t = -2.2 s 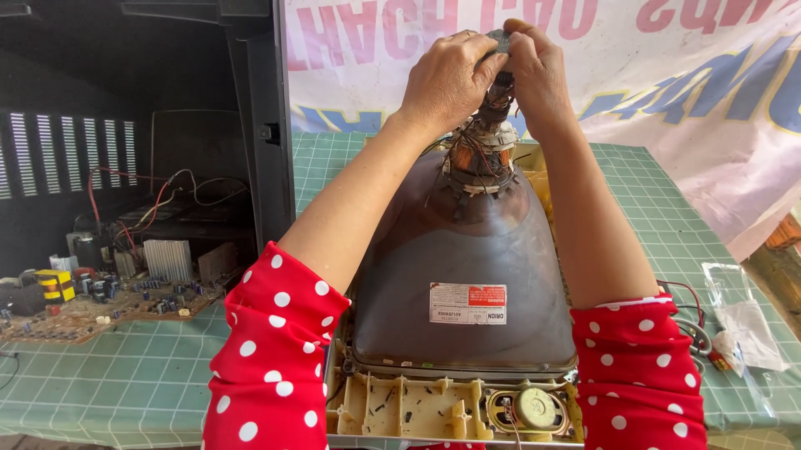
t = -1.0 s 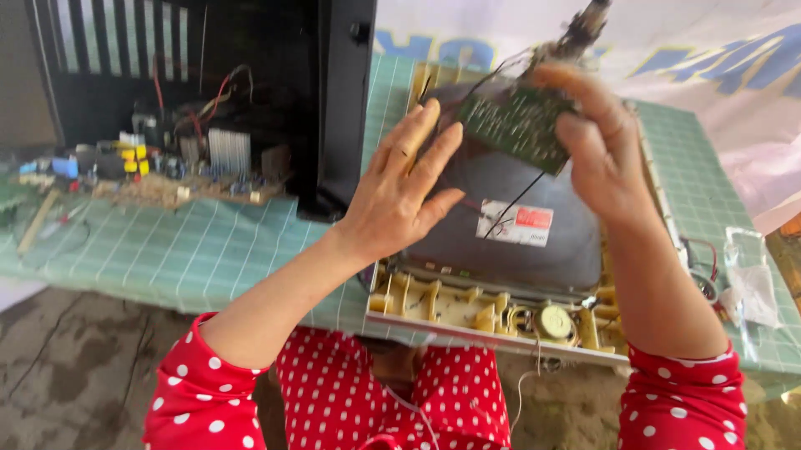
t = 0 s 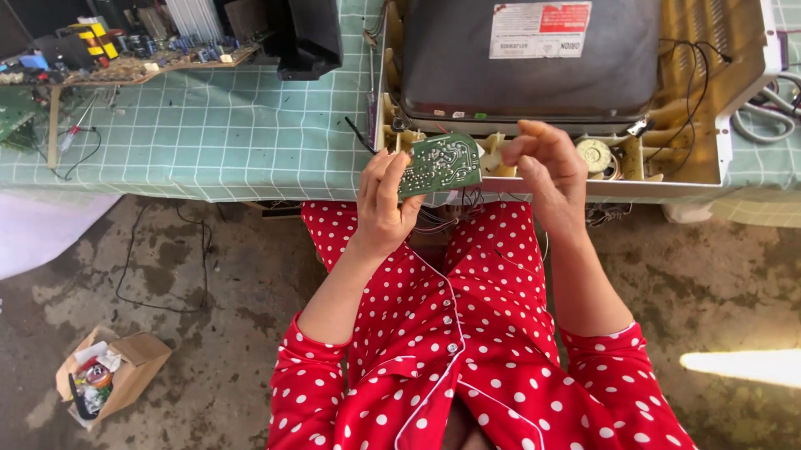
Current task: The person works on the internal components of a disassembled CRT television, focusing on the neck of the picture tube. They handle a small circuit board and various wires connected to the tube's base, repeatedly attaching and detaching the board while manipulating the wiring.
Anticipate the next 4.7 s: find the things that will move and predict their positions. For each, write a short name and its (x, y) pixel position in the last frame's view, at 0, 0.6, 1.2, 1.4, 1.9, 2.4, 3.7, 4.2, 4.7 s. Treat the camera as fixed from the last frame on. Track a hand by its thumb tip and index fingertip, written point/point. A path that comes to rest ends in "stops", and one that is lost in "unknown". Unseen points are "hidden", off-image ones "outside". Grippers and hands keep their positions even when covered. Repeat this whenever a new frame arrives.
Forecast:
small green circuit board with white socket and wires: (439, 166) (439, 180) (445, 181) (454, 182) (465, 184) (459, 153) outside outside outside
left hand: (430, 183)/(406, 150) (432, 194)/(424, 170) (426, 194)/(436, 188) (437, 194)/(446, 185) (452, 208)/(455, 182) (434, 170)/(446, 151) outside outside outside
right hand: (524, 158)/(522, 122) (482, 198)/(475, 162) (487, 195)/(493, 171) (493, 196)/(493, 165) (491, 184)/(487, 156) (512, 161)/(510, 126) (541, 157)/(553, 133) (548, 147)/(556, 126) (564, 9)/outside

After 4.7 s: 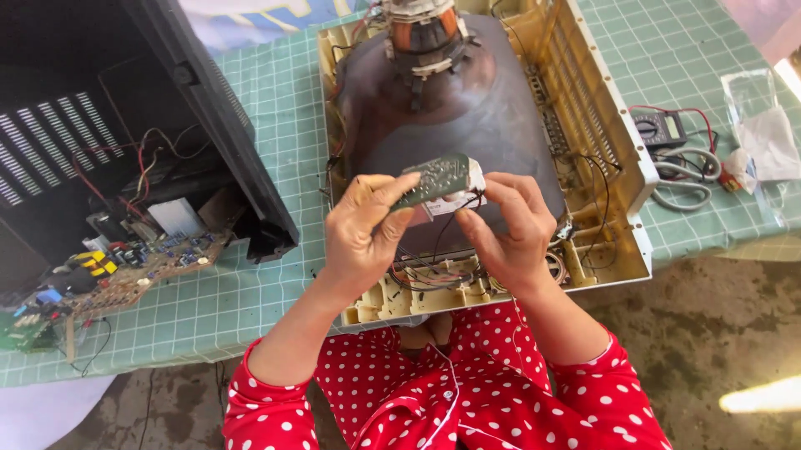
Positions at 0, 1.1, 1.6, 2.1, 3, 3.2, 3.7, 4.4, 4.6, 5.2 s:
small green circuit board with white socket and wires: (437, 181) (416, 232) (398, 239) (387, 185) (474, 185) (462, 168) outside outside outside outside
left hand: (411, 210)/(420, 175) (400, 262)/(404, 230) (382, 266)/(382, 238) (369, 210)/(371, 187) (460, 206)/(463, 180) (448, 190)/(453, 164) outside outside outside outside
right hand: (457, 210)/(474, 180) (426, 249)/(423, 257) (428, 251)/(423, 256) (491, 194)/(481, 186) (453, 216)/(468, 212) (464, 203)/(473, 198) (493, 198)/(499, 176) (483, 205)/(483, 187) (484, 204)/(484, 189) (476, 207)/(475, 193)

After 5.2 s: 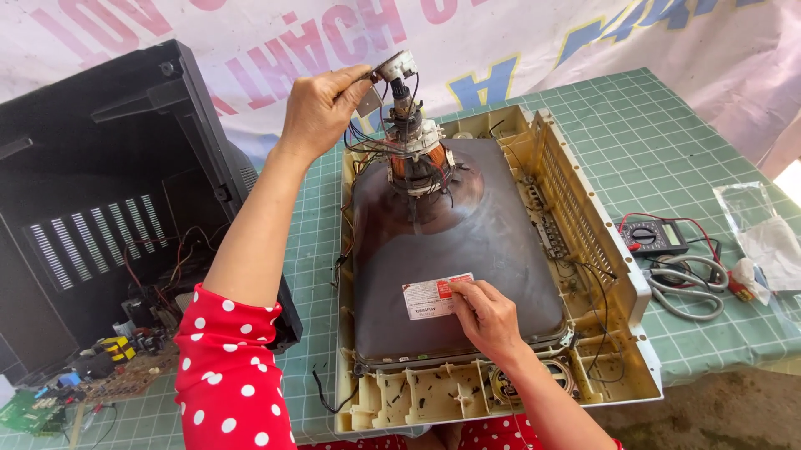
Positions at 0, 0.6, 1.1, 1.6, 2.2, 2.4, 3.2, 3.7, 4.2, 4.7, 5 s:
small green circuit board with white socket and wires: (386, 69) (380, 79) (383, 93) (382, 72) (382, 75) (384, 74) stops
left hand: (368, 85)/(367, 66) (368, 100)/(369, 88) (369, 112)/(375, 106) (366, 97)/(374, 81) (358, 89)/(375, 49) (358, 85)/(380, 61) (361, 83)/(379, 66) (367, 89)/(383, 68) (369, 85)/(380, 62) (373, 76)/(385, 59) (369, 94)/(389, 62)

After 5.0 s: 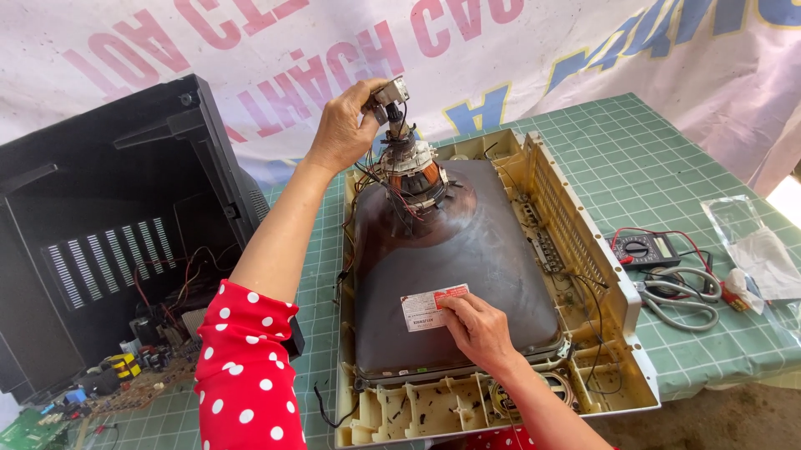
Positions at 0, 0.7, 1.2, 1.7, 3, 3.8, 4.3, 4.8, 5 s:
left hand: (370, 114)/(387, 84) (372, 100)/(379, 79) (379, 99)/(384, 82) (382, 96)/(389, 82) (386, 94)/(389, 90) (386, 94)/(398, 82) (383, 97)/(400, 82) (385, 101)/(400, 81) (384, 106)/(396, 84)
right hand: (447, 312)/(442, 302) (449, 311)/(444, 300) (448, 311)/(443, 300) (448, 312)/(443, 302) (449, 311)/(443, 301) (452, 293)/(445, 287) (407, 86)/(402, 73) (404, 95)/(402, 85) (400, 95)/(402, 85)

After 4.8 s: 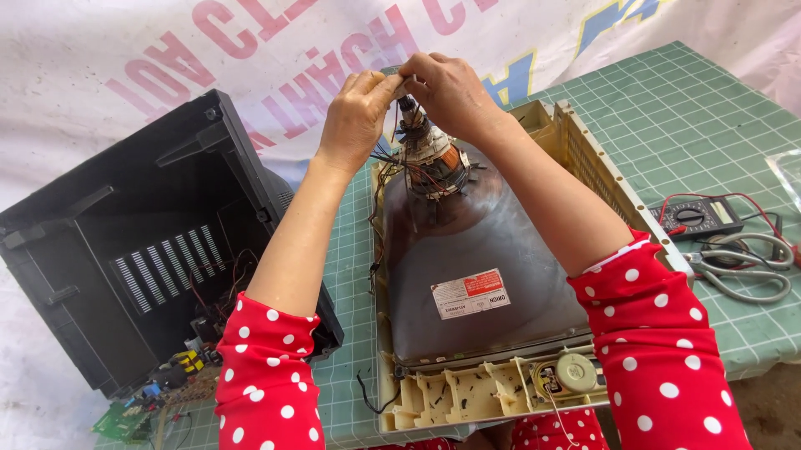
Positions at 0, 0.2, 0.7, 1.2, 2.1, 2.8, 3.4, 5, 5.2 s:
small green circuit board with white socket and wires: (394, 75) (397, 74) (400, 78) (392, 72) (387, 62) (390, 63) (393, 68) hidden (423, 64)
left hand: (390, 93)/(404, 71) (390, 99)/(400, 75) (383, 87)/(401, 70) (396, 197)/(359, 163) (428, 357)/(409, 330) (429, 365)/(409, 338) (429, 368)/(413, 342) stops
right hand: (409, 85)/(406, 76) (405, 86)/(406, 75) (408, 82)/(408, 73) (419, 84)/(408, 65) (421, 75)/(399, 54) stops

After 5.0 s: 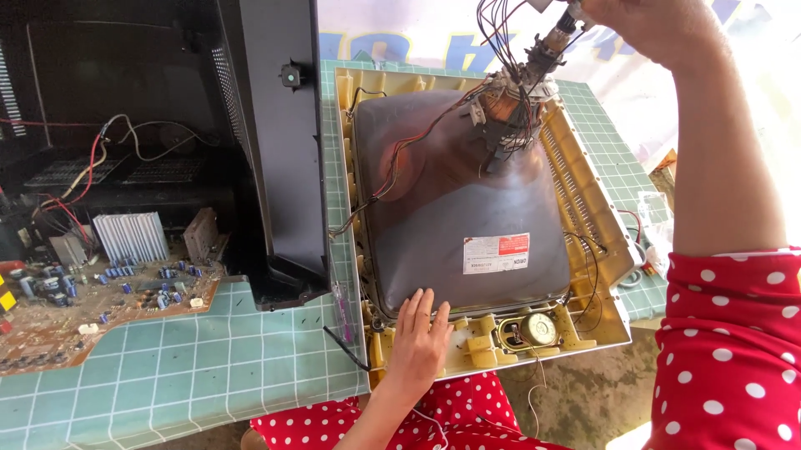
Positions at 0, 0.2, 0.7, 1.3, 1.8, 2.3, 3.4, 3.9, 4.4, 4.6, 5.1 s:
small green circuit board with white socket and wires: hidden (566, 5) (564, 4) outside outside outside outside outside outside outside outside

